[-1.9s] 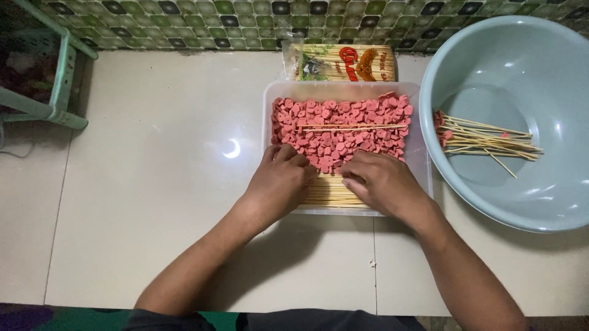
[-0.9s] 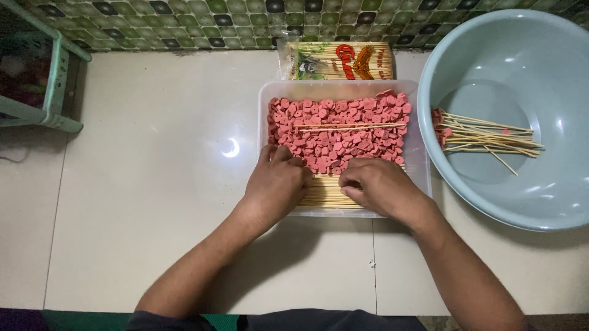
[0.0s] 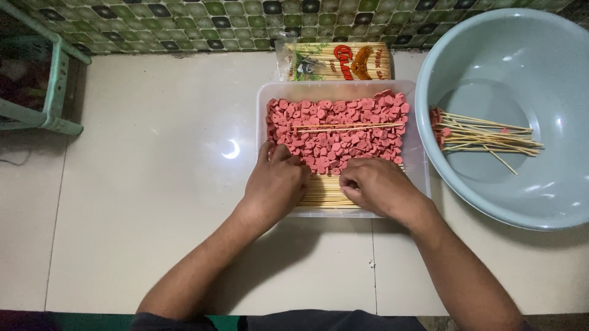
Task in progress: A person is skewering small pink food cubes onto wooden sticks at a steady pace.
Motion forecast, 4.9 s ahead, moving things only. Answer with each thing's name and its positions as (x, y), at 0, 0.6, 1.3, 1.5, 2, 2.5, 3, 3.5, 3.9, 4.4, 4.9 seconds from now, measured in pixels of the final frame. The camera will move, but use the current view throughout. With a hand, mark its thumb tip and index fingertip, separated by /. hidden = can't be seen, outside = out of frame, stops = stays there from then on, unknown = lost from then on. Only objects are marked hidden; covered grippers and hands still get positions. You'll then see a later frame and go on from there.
wooden skewer: hidden hidden (358, 177) (369, 171) (375, 167) (383, 167) stops
left hand: (299, 183)/(300, 184) (298, 188)/(300, 181) (298, 175)/(297, 165) (310, 172)/(309, 165) (301, 166)/(300, 159) (291, 166)/(294, 157) (292, 167)/(298, 156) (297, 167)/(300, 159) (305, 156)/(306, 150) (303, 157)/(307, 153) (305, 164)/(310, 157)
right hand: (349, 188)/(347, 186) (347, 189)/(350, 189) (344, 180)/(348, 176) (337, 176)/(329, 168) (342, 169)/(336, 161) (353, 169)/(343, 162) (354, 166)/(343, 160) (354, 166)/(343, 159) (355, 162)/(345, 156) (355, 162)/(346, 155) (349, 164)/(340, 158)

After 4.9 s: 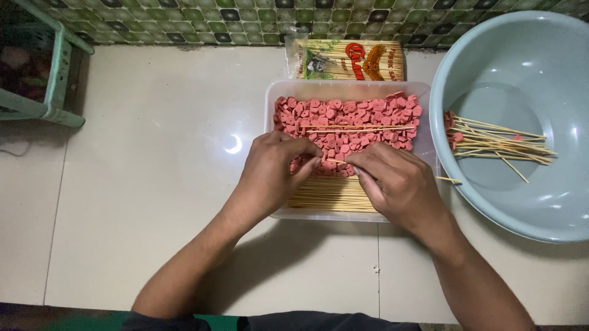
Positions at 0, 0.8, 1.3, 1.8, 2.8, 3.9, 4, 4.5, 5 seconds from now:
wooden skewer: (390, 170) (354, 135) (354, 135) (355, 135) stops
left hand: (313, 164)/(319, 158) (285, 128)/(287, 123) (289, 127)/(291, 124) (286, 134)/(293, 121) (316, 190)/(319, 182) (311, 191)/(314, 185) (311, 192)/(313, 186) (313, 188)/(313, 182) (306, 171)/(307, 164)
right hand: (359, 167)/(350, 160) (355, 129)/(348, 126) (358, 137)/(346, 124) (353, 144)/(347, 125) (345, 191)/(343, 186) (347, 199)/(348, 197) (348, 199)/(347, 197) (347, 195)/(346, 191) (346, 176)/(341, 172)

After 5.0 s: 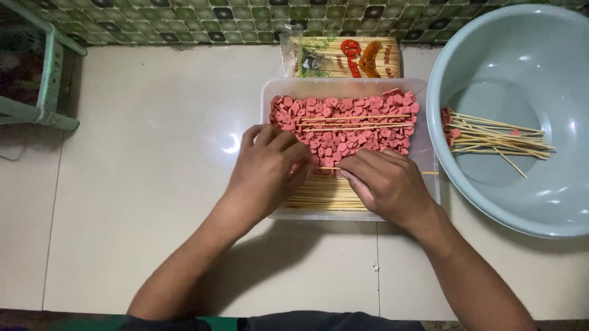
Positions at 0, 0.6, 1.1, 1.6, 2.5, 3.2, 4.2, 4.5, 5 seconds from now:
wooden skewer: (375, 170) (407, 175) (406, 176) (399, 175) (394, 168) (372, 153) (358, 131) stops
left hand: (304, 166)/(305, 160) (309, 170)/(310, 161) (314, 164)/(317, 162) (314, 162)/(313, 154) (313, 163)/(317, 158) (294, 168)/(299, 162) (288, 124)/(288, 120) (286, 126)/(286, 121) (289, 130)/(288, 125)
right hand: (345, 171)/(339, 167) (359, 168)/(348, 164) (364, 171)/(351, 164) (358, 169)/(349, 163) (355, 164)/(347, 160) (352, 156)/(347, 152) (360, 125)/(355, 118) (361, 124)/(355, 118) (366, 125)/(363, 116)

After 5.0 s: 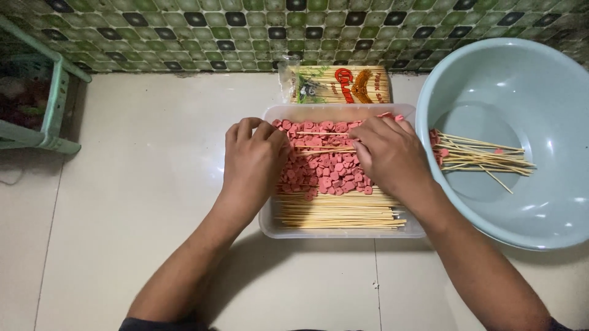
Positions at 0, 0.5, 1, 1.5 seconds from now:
left hand: (285, 149)/(284, 144) (307, 191)/(304, 186) (304, 202)/(308, 202) (300, 202)/(304, 201)
right hand: (356, 143)/(353, 135) (346, 185)/(344, 180) (337, 210)/(337, 208) (341, 213)/(339, 213)

